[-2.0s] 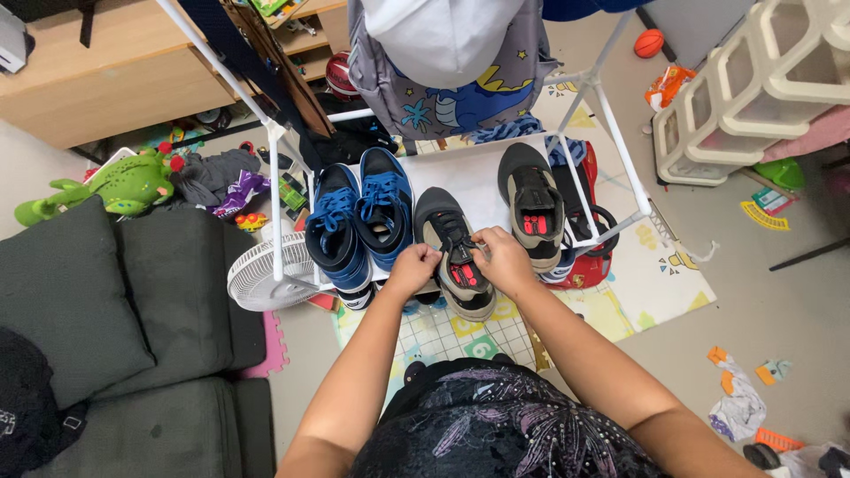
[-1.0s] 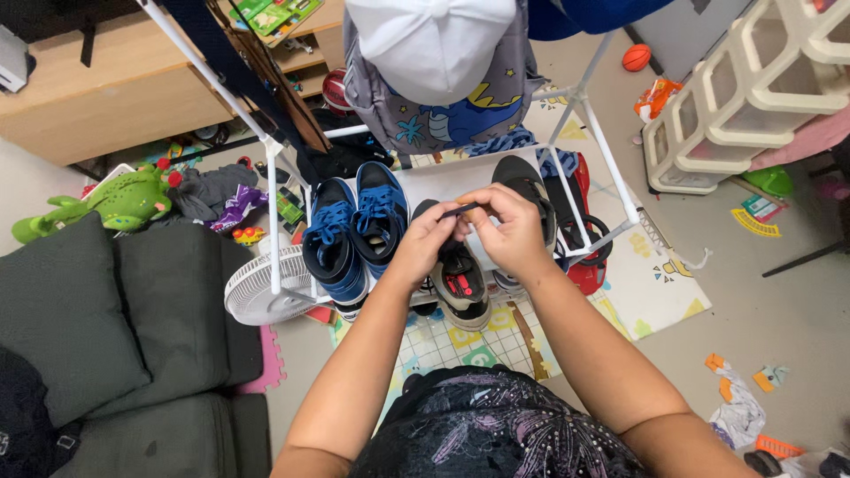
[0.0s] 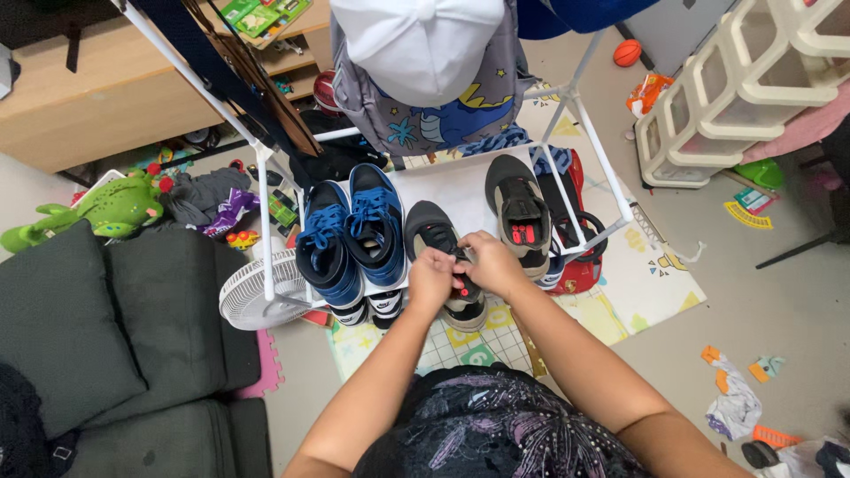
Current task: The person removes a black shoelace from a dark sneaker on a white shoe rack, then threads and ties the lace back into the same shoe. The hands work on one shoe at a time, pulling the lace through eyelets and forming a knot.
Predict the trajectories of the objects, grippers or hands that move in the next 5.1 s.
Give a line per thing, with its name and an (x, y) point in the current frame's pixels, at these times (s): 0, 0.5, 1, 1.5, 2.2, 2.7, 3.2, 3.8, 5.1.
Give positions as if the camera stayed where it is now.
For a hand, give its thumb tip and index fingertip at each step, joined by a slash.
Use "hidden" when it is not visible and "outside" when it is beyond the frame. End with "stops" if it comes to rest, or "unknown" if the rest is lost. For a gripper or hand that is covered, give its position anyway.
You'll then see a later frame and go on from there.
left hand: (452, 257)/(450, 263) (458, 257)/(457, 264) (458, 252)/(457, 260) (460, 250)/(459, 258) (464, 253)/(462, 258) (463, 251)/(461, 257) (464, 249)/(468, 255) (463, 253)/(458, 255) (439, 262)/(419, 246)
right hand: (460, 262)/(463, 242) (468, 252)/(465, 250) (469, 251)/(464, 252) (472, 251)/(468, 254) (475, 255)/(476, 250) (475, 254)/(477, 249) (475, 250)/(473, 248) (473, 235)/(466, 231) (504, 219)/(509, 219)

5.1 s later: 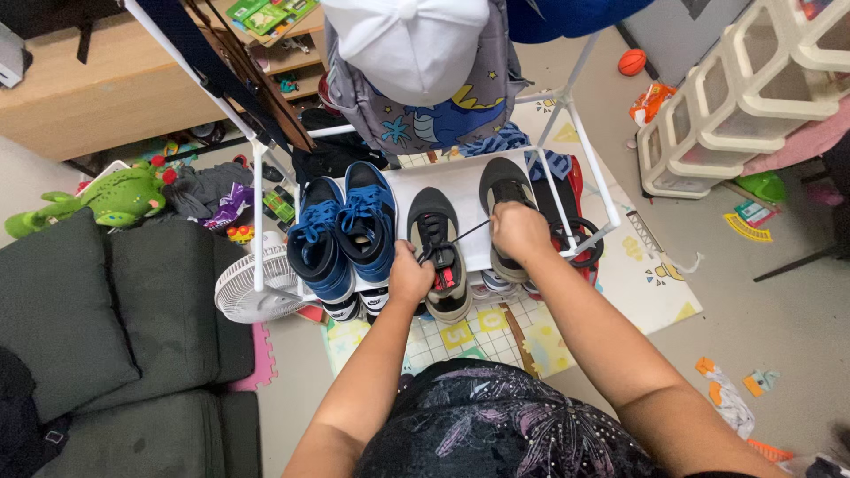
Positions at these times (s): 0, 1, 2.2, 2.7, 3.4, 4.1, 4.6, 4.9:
black shoelace: (441, 247) (449, 238) (450, 222) (434, 241) (434, 238) (436, 241) (446, 242) (449, 241)
left hand: (426, 262)/(408, 245) (435, 208)/(437, 213) (459, 240)/(461, 229) (413, 247)/(404, 254) (440, 254)/(426, 240) (416, 243)/(420, 251) (442, 224)/(445, 231) (442, 230)/(448, 228)
right hand: (491, 222)/(497, 222) (451, 237)/(454, 234) (461, 215)/(454, 221) (506, 196)/(495, 196) (458, 240)/(453, 218) (466, 230)/(471, 232) (454, 232)/(452, 236) (448, 236)/(449, 233)

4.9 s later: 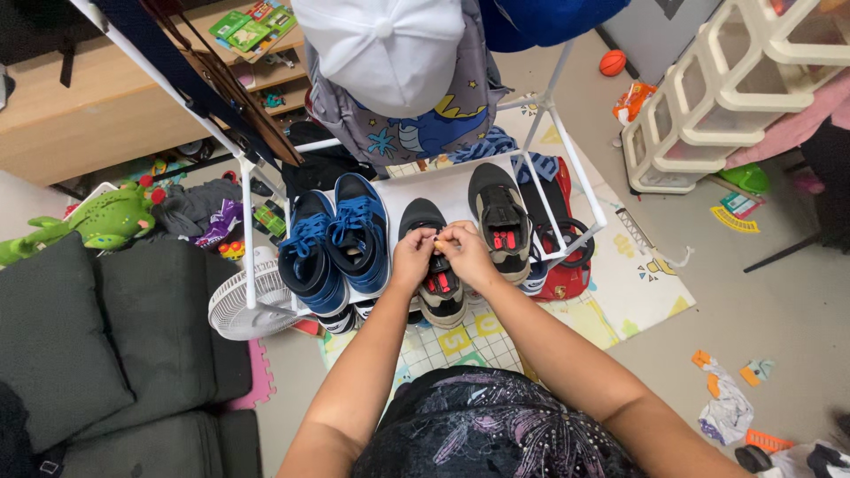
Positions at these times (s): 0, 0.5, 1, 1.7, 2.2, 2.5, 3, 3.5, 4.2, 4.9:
grey and beige sneaker: (434, 264) (434, 264) (434, 264) (434, 264) (424, 263) (423, 265) (411, 234) (412, 227) stops
grey and beige sneaker: (501, 222) (501, 222) (501, 222) (501, 222) (501, 222) (501, 222) (501, 222) (501, 222) (487, 231) (477, 245)
black shoelace: (436, 248) (430, 249) (427, 244) (428, 254) (415, 232) stops
black shoelace: hidden hidden hidden hidden hidden hidden hidden hidden (518, 238) (498, 253)
left hand: (434, 237)/(439, 235) (437, 249)/(427, 241) (434, 251)/(422, 252) (400, 262)/(400, 265) (411, 282)/(397, 270) (393, 293)/(391, 285) (388, 313)/(386, 307) (428, 307)/(425, 294) (496, 277)/(488, 257) (475, 263)/(476, 265)
right hand: (439, 243)/(440, 239) (439, 241)/(439, 236) (440, 244)/(444, 250) (460, 237)/(455, 231) (439, 282)/(462, 276) (445, 284)/(457, 294) (426, 253)/(437, 252) (533, 259)/(532, 247) (527, 247)/(524, 246) (523, 252)/(515, 239)

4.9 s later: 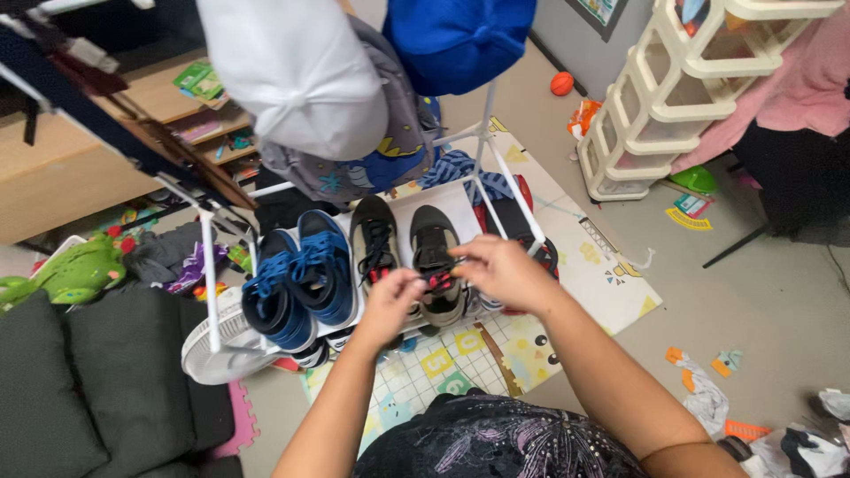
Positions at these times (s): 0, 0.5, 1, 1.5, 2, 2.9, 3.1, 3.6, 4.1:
black shoelace: (440, 271) (406, 266) (425, 259) (412, 262) (412, 263) (416, 281) (420, 314) (425, 310) (464, 205)
left hand: (422, 282)/(423, 284) (333, 290)/(339, 295) (360, 303)/(359, 312) (323, 307)/(320, 321) (301, 300)/(300, 305) (286, 311)/(290, 319) (358, 346)/(360, 353) (443, 309)/(448, 314) (432, 266)/(415, 242)
right hand: (459, 269)/(452, 258) (435, 276)/(443, 289) (473, 199)/(472, 204) (505, 199)/(501, 204) (542, 207)/(537, 208) (532, 236)/(534, 241) (487, 286)/(497, 268) (433, 308)/(435, 312) (473, 205)/(475, 205)

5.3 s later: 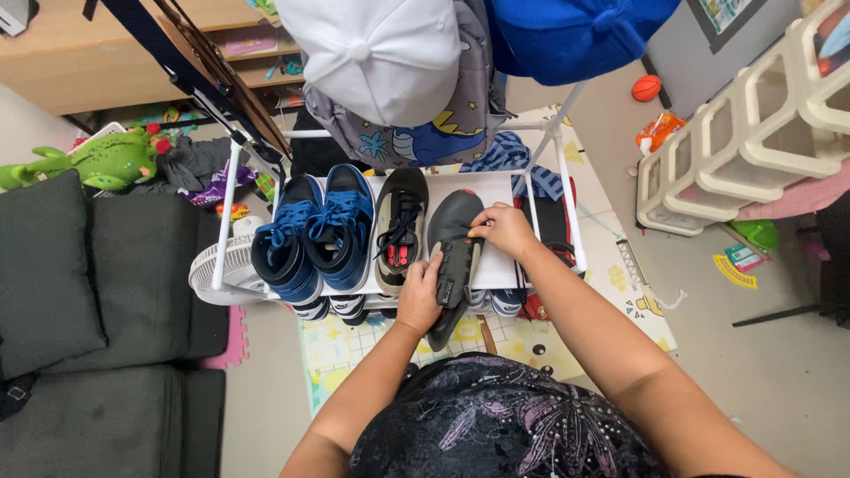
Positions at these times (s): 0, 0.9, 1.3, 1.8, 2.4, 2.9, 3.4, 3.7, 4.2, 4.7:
black shoelace: (513, 266) (506, 284) (505, 286) (504, 289) (506, 295) (503, 294) (499, 292) (482, 286) (481, 288) (483, 293)
left hand: (439, 291)/(440, 254) (436, 293)/(446, 259) (433, 292)/(444, 259) (433, 292)/(441, 259) (433, 290)/(438, 257) (430, 291)/(439, 259) (431, 289)/(439, 260) (430, 291)/(437, 258) (433, 297)/(434, 259) (457, 264)/(435, 258)
right hand: (472, 236)/(474, 225) (468, 243)/(465, 242) (471, 245)/(464, 243) (468, 245)/(461, 244) (466, 243)/(461, 242) (465, 246)/(458, 241) (459, 246)/(454, 242) (459, 244)/(453, 246) (448, 247)/(449, 242) (455, 241)/(452, 237)

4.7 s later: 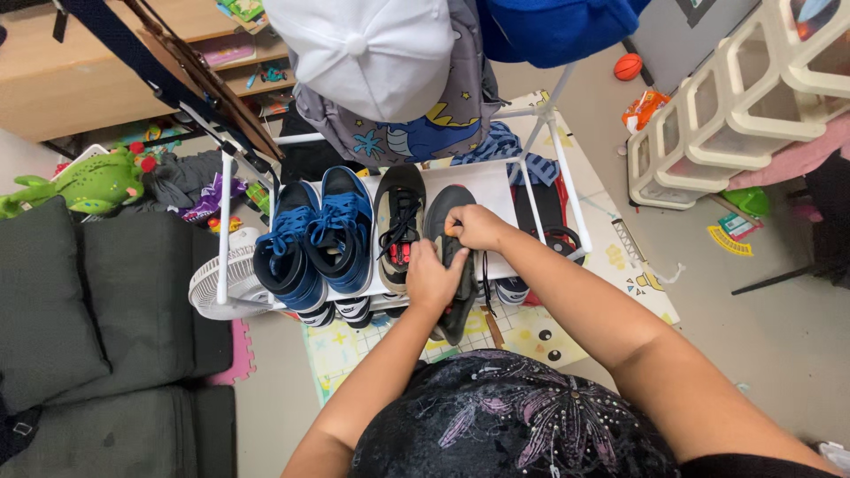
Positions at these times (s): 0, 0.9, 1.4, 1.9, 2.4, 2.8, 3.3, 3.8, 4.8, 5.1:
black shoelace: (486, 281) (483, 279) (481, 281) (481, 282) (480, 280) (480, 278) (475, 259) (477, 265) (478, 231) (476, 227)
left hand: (458, 255)/(436, 250) (441, 250)/(438, 252) (443, 248)/(439, 251) (445, 246)/(440, 251) (440, 236)/(439, 239) (437, 242)/(435, 234) (392, 251)/(386, 237) (424, 244)/(421, 243) (299, 223)/(303, 227) (374, 225)/(372, 233)
right hand: (454, 232)/(451, 229) (450, 244)/(446, 243) (451, 238)/(447, 235) (454, 235)/(450, 232) (451, 234)/(449, 232) (452, 234)/(445, 230) (456, 233)/(446, 222) (455, 231)/(443, 220) (478, 206)/(479, 199) (503, 166)/(503, 168)

